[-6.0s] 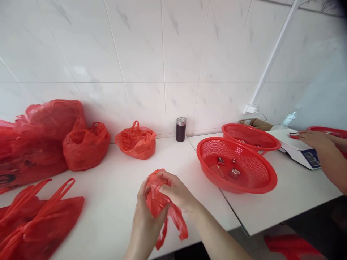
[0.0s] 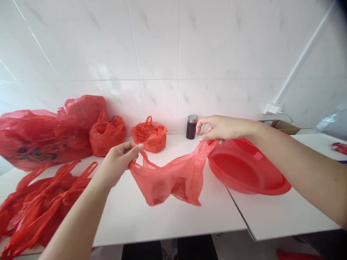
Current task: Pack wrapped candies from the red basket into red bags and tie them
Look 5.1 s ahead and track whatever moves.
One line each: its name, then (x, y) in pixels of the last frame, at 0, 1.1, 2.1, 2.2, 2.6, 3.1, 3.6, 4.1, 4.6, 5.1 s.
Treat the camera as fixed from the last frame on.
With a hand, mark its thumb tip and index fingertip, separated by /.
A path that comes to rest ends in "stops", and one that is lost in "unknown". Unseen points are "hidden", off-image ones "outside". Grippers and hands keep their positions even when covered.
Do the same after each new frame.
red plastic bag: (172, 179) (160, 168) (149, 179) (149, 182) (155, 185) (152, 192) (156, 185) (154, 180) (157, 178) (157, 181)
left hand: (146, 147)/(138, 155) (163, 150)/(167, 138) (158, 146)/(146, 158) (156, 147)/(151, 161) (147, 167)/(152, 169) (133, 173)/(136, 180) (136, 169)/(143, 175) (147, 165)/(151, 159) (148, 170)/(153, 165) (151, 174)/(153, 171)
right hand: (201, 143)/(199, 139) (155, 139)/(152, 136) (158, 153)/(158, 153) (159, 154)/(159, 156) (161, 147)/(153, 147) (174, 146)/(175, 155) (182, 148)/(179, 157) (163, 169)/(167, 173) (169, 169)/(169, 171) (168, 170)/(168, 174)

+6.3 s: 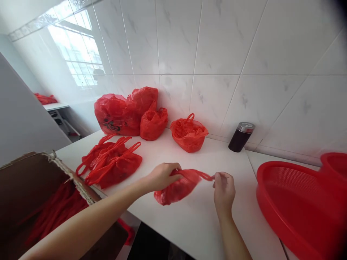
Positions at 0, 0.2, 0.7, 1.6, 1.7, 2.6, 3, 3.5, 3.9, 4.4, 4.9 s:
red plastic bag: (177, 187) (149, 181) (124, 176) (133, 167) stops
red plastic bag: hidden hidden hidden hidden hidden (184, 137) (179, 131) (172, 145) (159, 147) (170, 163) (210, 178)
open red bag of spare bags: (189, 134) (189, 134) (189, 134) (189, 134) (189, 134) (189, 134) (193, 139) (189, 139) (196, 140) (200, 137) (200, 137)
left hand: (181, 177)/(181, 177) (158, 167)/(154, 170) (130, 165)/(125, 167) (169, 151)/(167, 143) (182, 147)/(181, 136) (191, 145)/(190, 142) (180, 119)/(179, 121) (170, 141)/(169, 146) (151, 141)/(151, 141) (158, 159)/(159, 153) (158, 171)/(163, 171)
right hand: (218, 174)/(218, 175) (216, 174)/(216, 175) (211, 175)/(212, 176) (204, 175)/(200, 175) (200, 175)/(197, 176) (197, 178)/(195, 175) (179, 162)/(180, 150) (180, 149)/(178, 147) (188, 143)/(189, 137) (183, 161)/(181, 150) (242, 174)/(241, 176)

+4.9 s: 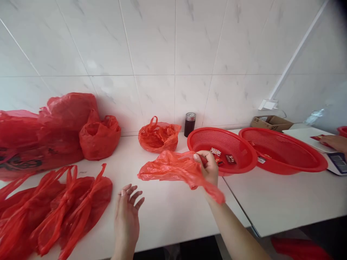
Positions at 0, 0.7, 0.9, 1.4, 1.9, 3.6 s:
red plastic bag: (176, 170) (178, 195) (182, 195) (176, 193) (178, 199) (189, 201)
red and yellow candy packets: (219, 162) (219, 162) (219, 162) (219, 162) (219, 162) (212, 158)
left hand: (125, 191)/(130, 187) (153, 228)/(153, 215) (168, 219)/(162, 201) (162, 216)/(160, 208) (139, 207)/(141, 204) (163, 200)/(165, 189)
right hand: (196, 156)/(196, 157) (209, 173)/(206, 171) (212, 182)/(209, 178) (191, 196)/(186, 191) (213, 203)/(197, 189) (218, 162)/(209, 153)

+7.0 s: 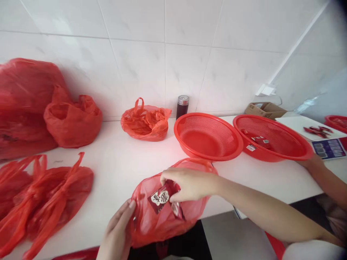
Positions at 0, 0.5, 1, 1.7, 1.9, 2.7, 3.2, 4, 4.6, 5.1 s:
red plastic bag: (168, 204) (158, 217) (143, 238) hidden hidden hidden (125, 256) (120, 200) (133, 198) (137, 191)
bunch of red and white candies: (164, 196) (164, 198) (154, 193) hidden hidden hidden hidden hidden hidden hidden
left hand: (139, 205)/(140, 197) (135, 205)/(135, 197) (92, 214)/(93, 210) (88, 160)/(103, 155) (115, 158)/(134, 133) (133, 171)/(136, 184) (123, 180)/(135, 176) (97, 196)/(111, 193) (121, 185)/(128, 182) (124, 185)/(128, 183)
right hand: (173, 199)/(166, 186) (179, 214)/(169, 199) (211, 171)/(204, 173) (196, 130)/(188, 130) (183, 134)/(173, 135) (133, 196)/(132, 186) (137, 170)/(128, 155) (155, 149)/(149, 152) (155, 158)/(151, 161) (156, 159)/(155, 161)

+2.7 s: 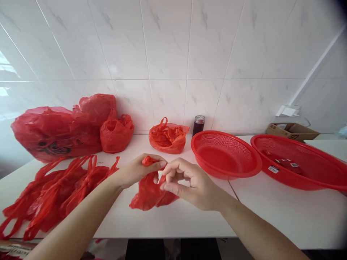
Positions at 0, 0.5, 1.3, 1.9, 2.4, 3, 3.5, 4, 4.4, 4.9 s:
red plastic bag: (152, 190) (173, 194) (157, 184) (159, 193) (160, 191) (161, 187) (159, 186) (122, 194) (114, 188) (118, 185)
left hand: (167, 164)/(167, 174) (156, 173)/(165, 172) (138, 183)/(144, 184) (146, 185)/(151, 184) (147, 187)/(150, 187) (141, 193)/(143, 197) (157, 181)/(157, 181) (125, 182)/(123, 174) (136, 190)/(136, 182) (154, 168)/(155, 159)
right hand: (171, 175)/(170, 169) (167, 167)/(160, 157) (175, 157)/(170, 160) (174, 166)/(171, 169) (174, 168)/(173, 171) (181, 165)/(178, 167) (180, 164)/(177, 165) (175, 167)/(175, 167) (175, 168)/(174, 168) (215, 166)/(215, 161)

